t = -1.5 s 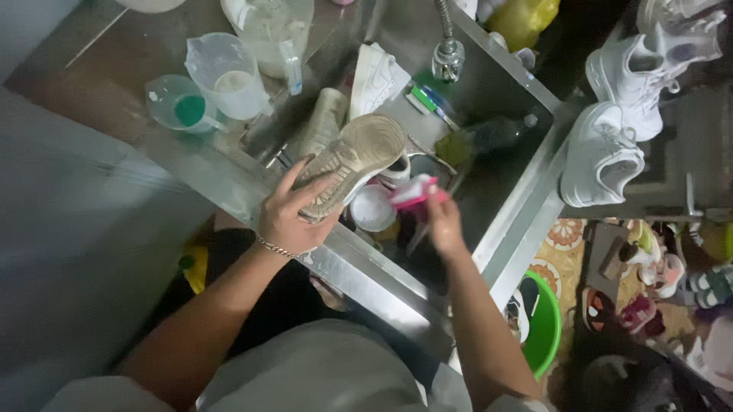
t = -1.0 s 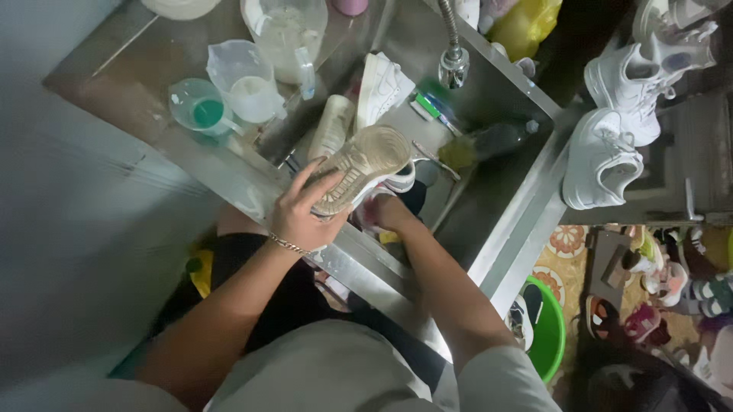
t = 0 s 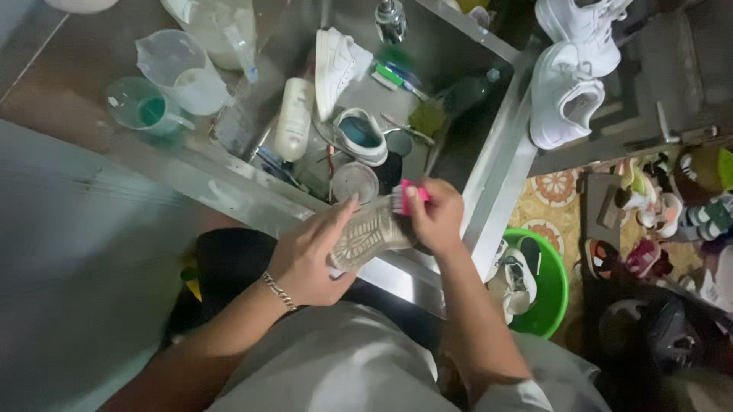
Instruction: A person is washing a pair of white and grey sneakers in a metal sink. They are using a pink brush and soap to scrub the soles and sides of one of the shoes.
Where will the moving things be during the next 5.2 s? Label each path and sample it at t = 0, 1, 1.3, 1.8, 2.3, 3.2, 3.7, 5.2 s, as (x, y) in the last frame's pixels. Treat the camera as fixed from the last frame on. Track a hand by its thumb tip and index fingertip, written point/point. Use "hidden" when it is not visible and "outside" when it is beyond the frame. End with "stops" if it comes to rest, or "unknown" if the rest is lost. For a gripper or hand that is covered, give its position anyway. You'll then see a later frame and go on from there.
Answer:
white and grey sneaker: (369, 232) (369, 235) (356, 241) (363, 241) (346, 244) (362, 237) (370, 239) (369, 244)
pink scrub brush: (411, 197) (406, 203) (383, 221) (395, 206) (365, 239) (379, 248) (409, 228) (412, 230)
left hand: (356, 264)/(354, 194) (366, 260)/(353, 217) (369, 262)/(352, 222) (370, 267)/(354, 224) (362, 265)/(353, 223) (378, 268)/(355, 226) (370, 275)/(355, 223) (360, 283)/(353, 231)
right hand: (407, 188)/(415, 203) (400, 194)/(413, 216) (374, 212)/(389, 231) (391, 199)/(405, 217) (350, 225)/(371, 249) (356, 260)/(376, 277) (408, 220)/(417, 241) (406, 226)/(418, 247)

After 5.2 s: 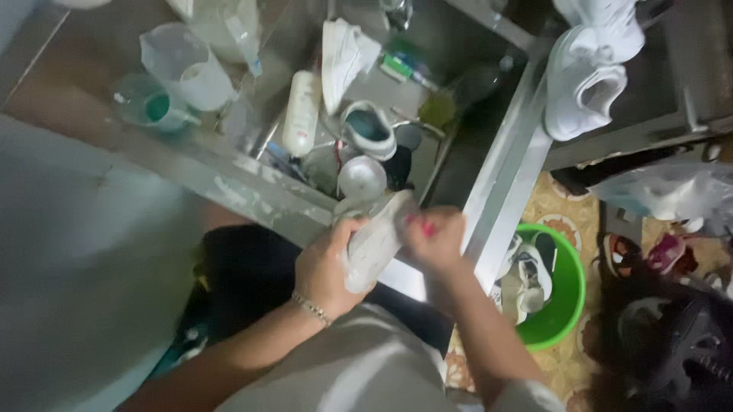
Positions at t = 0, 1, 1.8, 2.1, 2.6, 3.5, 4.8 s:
white and grey sneaker: (376, 240) (369, 246) (366, 246) (373, 241) (336, 276) stops
pink scrub brush: (420, 227) (395, 213) (388, 218) (422, 194) (359, 241) (412, 213) (405, 225)
left hand: (368, 281)/(360, 227) (368, 274)/(361, 227) (367, 267)/(355, 218) (366, 276)/(358, 221) (336, 313)/(321, 262) (322, 327)/(298, 267) (324, 335)/(292, 267)
right hand: (414, 223)/(426, 244) (387, 204)/(407, 224) (359, 219)/(384, 232) (416, 186)/(430, 207) (349, 243)/(364, 267) (405, 207)/(418, 229) (397, 219)/(409, 242)

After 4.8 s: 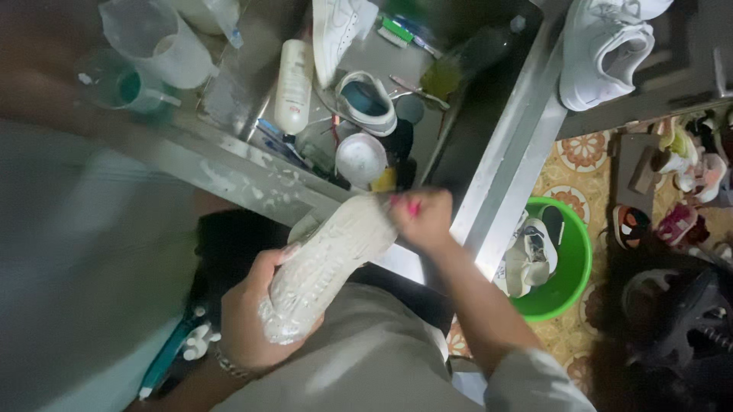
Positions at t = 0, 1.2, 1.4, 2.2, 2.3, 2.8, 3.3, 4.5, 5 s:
white and grey sneaker: (329, 263) (324, 268) (330, 258) (285, 235) (284, 236) (302, 234) (331, 237) (333, 238) (345, 226)
pink scrub brush: (405, 206) (369, 211) (398, 191) (364, 154) (360, 159) (400, 163) (393, 181) (359, 215) (389, 169)
left hand: (323, 321)/(286, 253) (314, 323)/(298, 257) (314, 309)/(293, 252) (284, 284)/(235, 230) (281, 281)/(236, 229) (302, 283)/(255, 226) (334, 280)/(294, 238) (338, 273)/(312, 222) (342, 267)/(322, 217)
right hand: (397, 200)/(410, 224) (353, 207)/(372, 228) (397, 177)/(419, 199) (367, 133)/(367, 152) (355, 155)/(361, 160) (394, 153)/(409, 177) (388, 173)/(408, 189) (340, 214)/(370, 228) (377, 162)/(393, 179)

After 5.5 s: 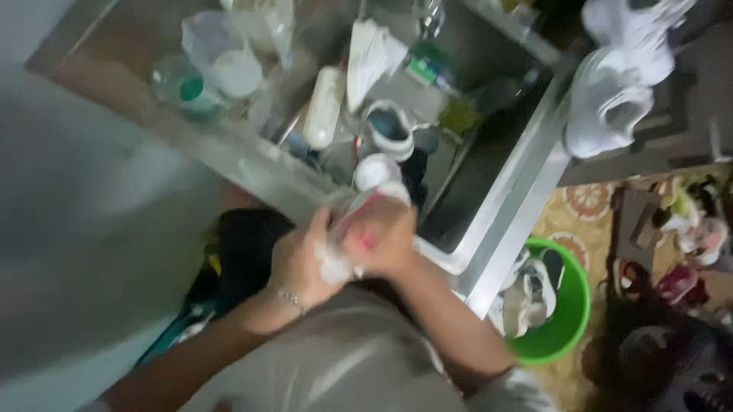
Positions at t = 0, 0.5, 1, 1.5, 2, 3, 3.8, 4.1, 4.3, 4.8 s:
white and grey sneaker: (349, 227) (360, 234) (356, 230) (364, 232) (365, 233) (333, 200) (334, 176) (349, 179) (342, 176) (343, 177)
pink scrub brush: (362, 220) (390, 199) (371, 235) (400, 226) (388, 240) (427, 198) (411, 177) (398, 202) (376, 219) (391, 215)
left hand: (349, 256)/(333, 224) (354, 255)/(344, 216) (359, 258)/(342, 222) (357, 268)/(346, 217) (354, 262)/(345, 217) (319, 233)/(319, 198) (355, 237)/(319, 181) (377, 242)/(369, 176) (361, 237)/(356, 189) (369, 234)/(354, 190)
right hand: (342, 234)/(366, 248) (384, 186)/(402, 213) (356, 244)/(377, 266) (392, 216)/(409, 237) (381, 241)/(395, 265) (444, 180)/(440, 199) (420, 167)/(415, 187) (390, 191)/(399, 209) (367, 207)/(387, 231) (379, 207)/(399, 226)

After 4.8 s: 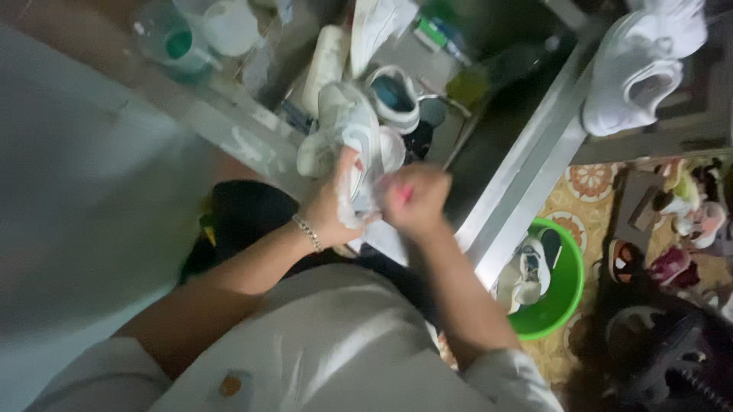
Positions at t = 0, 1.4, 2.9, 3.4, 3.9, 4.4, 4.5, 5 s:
white and grey sneaker: (348, 147) (366, 219) (336, 178) (313, 178) (336, 182) (319, 176) (330, 180) (319, 179)
pink scrub brush: (397, 190) (382, 226) (432, 183) (397, 201) (435, 181) (409, 192) (433, 185) (409, 190)
left hand: (372, 209)/(359, 161) (359, 285)/(353, 239) (381, 227)/(379, 175) (383, 207)/(379, 194) (379, 210)/(388, 186) (369, 218)/(382, 189) (365, 219)/(386, 186) (362, 217)/(377, 193)
right hand: (385, 181)/(405, 202) (364, 251)/(386, 265) (433, 164)/(444, 197) (383, 188)/(395, 221) (436, 167)/(441, 193) (384, 201)/(397, 219) (429, 177)/(439, 200) (388, 203)/(390, 214)

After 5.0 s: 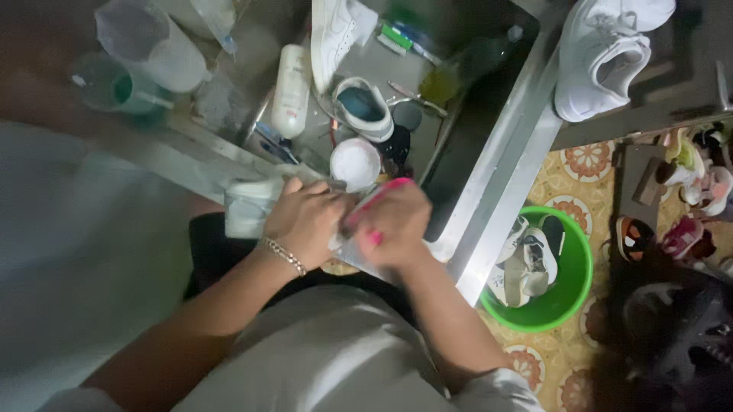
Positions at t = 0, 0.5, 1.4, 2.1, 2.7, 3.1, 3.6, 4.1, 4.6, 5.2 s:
white and grey sneaker: (286, 204) (305, 202) (309, 204) (316, 196) (322, 189) (344, 177) (342, 179) (323, 194) (308, 215) (298, 233)
pink scrub brush: (374, 206) (405, 189) (421, 156) (397, 154) (416, 195) (412, 208) (398, 210) (384, 209) (334, 228) (380, 186)
left hand: (336, 236)/(349, 210) (338, 229)/(356, 202) (345, 231)/(352, 204) (330, 236)/(345, 209) (356, 220)/(377, 188) (378, 233)/(396, 186) (382, 222)/(388, 195) (338, 233)/(348, 200) (306, 258)/(300, 232) (282, 283)/(272, 249)
right hand: (351, 223)/(360, 232) (397, 185)/(406, 204) (437, 134)/(430, 162) (400, 145)/(402, 143) (442, 192)/(424, 205) (398, 209)/(405, 242) (397, 200)/(404, 230) (376, 195)/(391, 227) (315, 240)/(352, 266) (371, 181)/(399, 198)

